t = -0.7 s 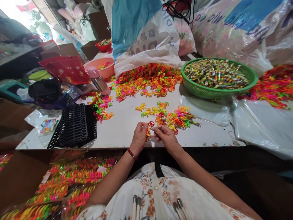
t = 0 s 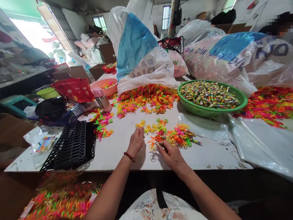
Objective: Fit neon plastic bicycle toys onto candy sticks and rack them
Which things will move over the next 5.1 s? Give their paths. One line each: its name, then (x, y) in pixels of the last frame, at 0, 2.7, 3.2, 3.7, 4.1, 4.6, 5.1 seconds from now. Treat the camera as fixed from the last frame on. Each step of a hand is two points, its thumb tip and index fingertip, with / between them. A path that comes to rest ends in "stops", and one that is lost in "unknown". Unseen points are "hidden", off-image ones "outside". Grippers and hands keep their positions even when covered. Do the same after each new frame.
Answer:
bunch of wrapped candy sticks: hidden (146, 110) (145, 115) (150, 128) (157, 141) (161, 146) (155, 152)
yellow toy bicycle: hidden (131, 120) (134, 118) (136, 124) (142, 140) (144, 144) (145, 152)
left hand: (144, 129)/(144, 134) (127, 116)/(128, 117) (131, 114)/(132, 115) (135, 117)/(135, 121) (141, 132)/(141, 134) (144, 144)/(142, 143) (143, 148)/(142, 145)
right hand: (158, 147)/(157, 147) (143, 112)/(143, 110) (141, 115)/(144, 114) (144, 129)/(146, 130) (149, 143)/(150, 141) (154, 149)/(155, 149) (147, 154)/(147, 152)

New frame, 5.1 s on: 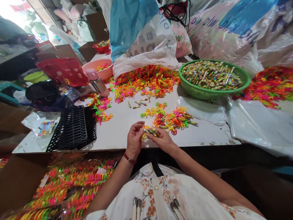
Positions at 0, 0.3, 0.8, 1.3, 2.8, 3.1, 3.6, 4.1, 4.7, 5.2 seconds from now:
bunch of wrapped candy sticks: (154, 132) (153, 133) (154, 133) (155, 133) (166, 123) (167, 125) (154, 128) (154, 133) (151, 135) (152, 135)
yellow toy bicycle: (145, 132) (144, 135) (143, 134) (144, 135) (156, 124) (158, 128) hidden hidden hidden hidden
pink toy bicycle with red and green wheels: hidden hidden hidden hidden hidden hidden (123, 114) (122, 121) (129, 128) (132, 128)
left hand: (142, 128)/(142, 126) (143, 127)/(142, 128) (140, 125)/(140, 129) (141, 125)/(141, 129) (136, 109)/(137, 112) (124, 100)/(123, 98) (116, 109)/(118, 111) (121, 119)/(121, 118) (125, 124)/(125, 120) (130, 128)/(132, 126)
right hand: (146, 134)/(146, 133) (146, 134)/(145, 132) (147, 135)/(147, 135) (148, 135)/(148, 135) (164, 123)/(161, 118) (160, 125)/(161, 126) (147, 128)/(148, 131) (148, 133)/(150, 133) (146, 136)/(148, 136) (145, 136)/(146, 137)

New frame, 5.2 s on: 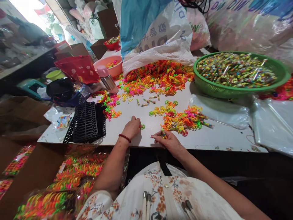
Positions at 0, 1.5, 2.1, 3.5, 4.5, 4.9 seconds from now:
bunch of wrapped candy sticks: (161, 135) (163, 131) (163, 132) (193, 120) (162, 127) (164, 130)
pink toy bicycle with red and green wheels: (140, 126) (153, 131) (153, 132) (174, 110) hidden hidden
left hand: (138, 126)/(140, 125) (154, 126)/(151, 131) (152, 125)/(152, 128) (141, 103)/(141, 104) (137, 123)/(141, 121) (143, 128)/(142, 125)
right hand: (154, 136)/(155, 136) (159, 132)/(158, 131) (158, 133)/(157, 131) (187, 121)/(184, 113) (156, 125)/(154, 130) (158, 130)/(159, 132)

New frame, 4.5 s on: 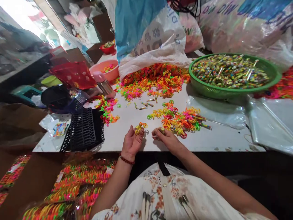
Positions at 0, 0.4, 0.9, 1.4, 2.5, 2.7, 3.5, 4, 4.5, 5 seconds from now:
bunch of wrapped candy sticks: (161, 131) (163, 134) (160, 138) (162, 133) (162, 138) (184, 121) (156, 133) (142, 139) (143, 139) (147, 132)
yellow and orange toy bicycle: (140, 128) (138, 129) (134, 126) (148, 132) (155, 134) (171, 118) hidden hidden hidden hidden
left hand: (136, 127)/(139, 126) (142, 132)/(141, 129) (135, 126)/(134, 124) (147, 126)/(146, 128) (151, 125)/(153, 129) (146, 113)/(147, 115) (144, 125)/(143, 124) (137, 94)/(132, 90) (132, 106)/(133, 105) (114, 105)/(116, 107)
right hand: (155, 130)/(154, 134) (157, 135)/(158, 137) (155, 140)/(154, 138) (156, 133)/(156, 134) (160, 136)/(157, 138) (178, 121)/(177, 114) (149, 127)/(138, 119) (146, 142)/(145, 142) (144, 141)/(140, 137) (144, 134)/(143, 132)

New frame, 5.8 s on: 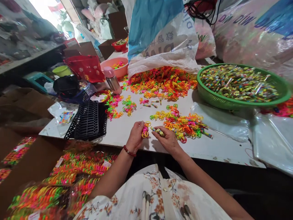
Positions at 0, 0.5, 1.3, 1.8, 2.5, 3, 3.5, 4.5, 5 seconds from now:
bunch of wrapped candy sticks: (159, 132) (159, 135) (157, 144) (187, 127) (159, 136) (158, 136) (149, 129) (154, 132) (161, 128)
pink toy bicycle with yellow wheels: (146, 130) (150, 132) (155, 135) (178, 121) hidden hidden hidden hidden hidden
pink toy bicycle with yellow and green wheels: hidden hidden hidden hidden (132, 115) (126, 116) (140, 125) (141, 128) (146, 132)
pink toy bicycle with green wheels: hidden hidden hidden hidden hidden (130, 115) (144, 124) (148, 131) (153, 131)
left hand: (145, 121)/(144, 124) (149, 123)/(148, 124) (155, 126)/(153, 127) (132, 110)/(129, 109) (129, 114)/(130, 112) (123, 112)/(122, 114) (137, 119)/(135, 120) (145, 129)/(142, 125) (144, 135)/(149, 133)
right hand: (153, 132)/(152, 130) (154, 136)/(153, 132) (162, 143)/(154, 141) (181, 124)/(182, 122) (153, 135)/(154, 139) (152, 136)/(152, 139) (144, 130)/(146, 124) (150, 132)/(153, 135) (155, 128)/(160, 133)

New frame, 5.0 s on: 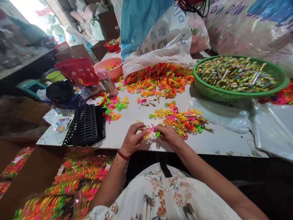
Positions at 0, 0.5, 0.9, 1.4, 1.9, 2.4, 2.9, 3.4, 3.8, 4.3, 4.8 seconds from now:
bunch of wrapped candy sticks: (161, 126) (162, 130) (161, 129) (162, 129) (154, 127) (147, 136) (152, 133) (152, 136) (150, 141) (151, 148) (177, 124)
pink toy bicycle with yellow and green wheels: (146, 132) (142, 132) (141, 132) (140, 132) (136, 128) (137, 129) (142, 137) (145, 137) (146, 136) (148, 140) (169, 128)
pink toy bicycle with green wheels: (153, 130) (151, 129) (151, 130) (152, 130) (144, 126) (150, 126) (150, 126) (150, 126) (150, 126) (150, 126) (153, 127)
left hand: (144, 135)/(150, 133) (143, 136)/(149, 135) (143, 134)/(147, 133) (144, 135)/(143, 132) (137, 128)/(138, 127) (142, 128)/(141, 126) (141, 128)/(140, 129) (144, 129)/(144, 127) (143, 129)/(144, 130) (146, 130)/(147, 133) (154, 127)/(154, 125)
right hand: (154, 127)/(161, 132) (154, 130)/(153, 132) (153, 130)/(154, 132) (154, 130)/(154, 133) (147, 128)/(146, 123) (149, 137)/(144, 132) (147, 135)/(147, 134) (148, 137)/(147, 136) (152, 140)/(147, 137) (154, 144)/(150, 144) (172, 124)/(173, 120)

